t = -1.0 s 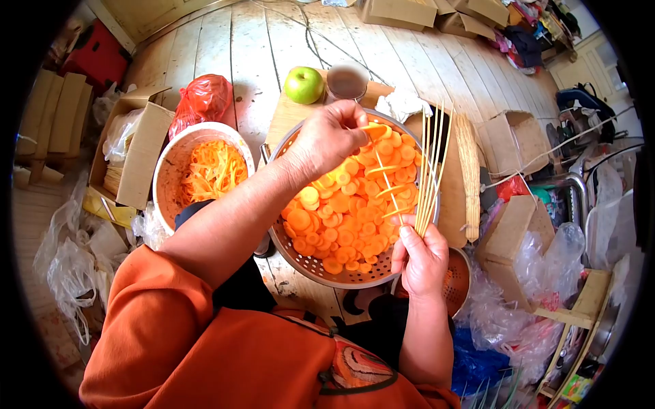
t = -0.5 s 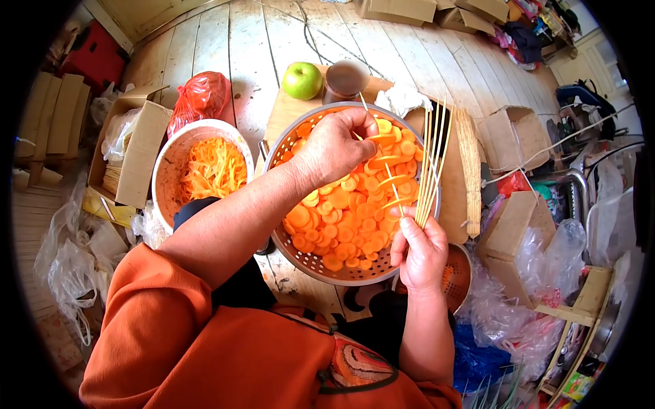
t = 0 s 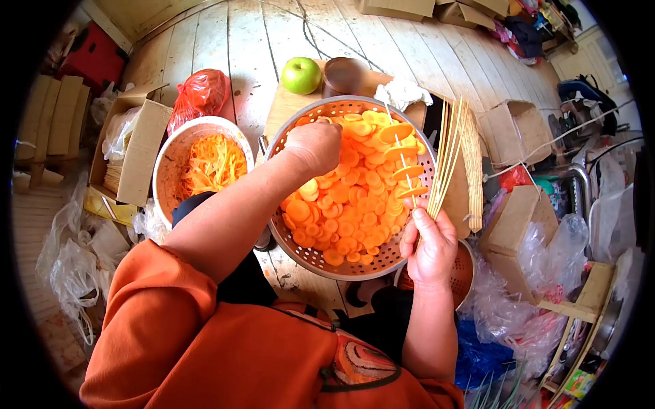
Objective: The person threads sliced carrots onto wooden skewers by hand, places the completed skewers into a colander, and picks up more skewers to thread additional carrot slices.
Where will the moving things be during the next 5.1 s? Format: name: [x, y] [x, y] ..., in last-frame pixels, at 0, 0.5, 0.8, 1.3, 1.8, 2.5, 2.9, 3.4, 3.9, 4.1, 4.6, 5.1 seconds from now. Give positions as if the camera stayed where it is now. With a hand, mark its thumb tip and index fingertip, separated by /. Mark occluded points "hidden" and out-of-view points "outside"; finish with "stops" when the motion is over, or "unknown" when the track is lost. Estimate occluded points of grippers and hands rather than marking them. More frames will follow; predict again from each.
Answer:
bunch of bare wooden skewers: [445, 164] [432, 163] [425, 163] [425, 163] [430, 163] [447, 164] [441, 163] [429, 163] stops
wooden skewer with carrot slices: [403, 162] [385, 165] [378, 164] [378, 164] [384, 164] [408, 162] [399, 165] [380, 164] [377, 164] [377, 165] [381, 164] [383, 164]
round carrot slice: [395, 132] [375, 138] [367, 137] [368, 139] [377, 135] [400, 132] [390, 136] [369, 139] [367, 140] [367, 140] [373, 137] [374, 136]
round carrot slice: hidden [359, 106] [344, 88] [346, 86] [370, 116] [396, 119] [385, 122] [362, 123] [360, 124] [360, 124] [368, 121] [369, 121]
round carrot slice: hidden hidden hidden hidden hidden hidden hidden [349, 97] [340, 88] [345, 90] [361, 107] [365, 109]
left hand: [329, 149]/[330, 138] [351, 108]/[348, 104] [337, 89]/[337, 87] [340, 92]/[338, 85] [366, 122]/[362, 118] [349, 153]/[348, 148] [340, 189]/[342, 185] [348, 99]/[347, 95] [338, 91]/[336, 85] [344, 94]/[342, 90] [357, 111]/[354, 106] [359, 112]/[357, 108]
right hand: [420, 209]/[413, 202] [411, 217]/[403, 209] [404, 220]/[396, 214] [405, 222]/[397, 215] [409, 216]/[398, 210] [423, 211]/[416, 203] [417, 213]/[410, 205] [408, 222]/[399, 214] stops

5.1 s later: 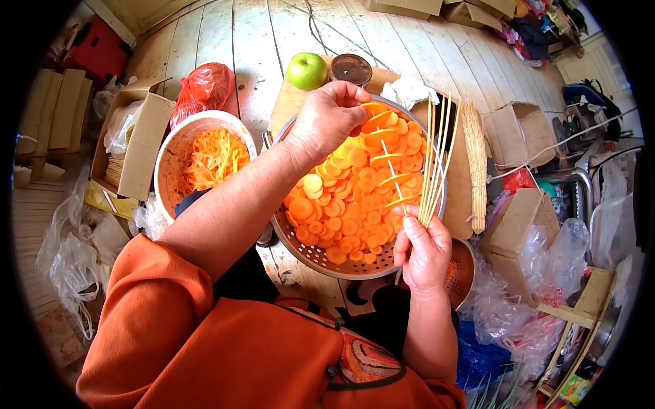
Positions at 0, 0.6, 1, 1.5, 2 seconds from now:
wooden skewer with carrot slices: [390, 164] [395, 163] [403, 163] [393, 166] [386, 167]
round carrot slice: [382, 135] [389, 134] [397, 134] [385, 140] [378, 141]
round carrot slice: [377, 120] [384, 120] [393, 119] [381, 125] [371, 125]
round carrot slice: [372, 107] [381, 109] [389, 109] [376, 114] [366, 113]
left hand: [366, 110]/[364, 106] [367, 126]/[368, 114] [353, 138]/[350, 133] [357, 160]/[350, 155] [353, 89]/[353, 86]

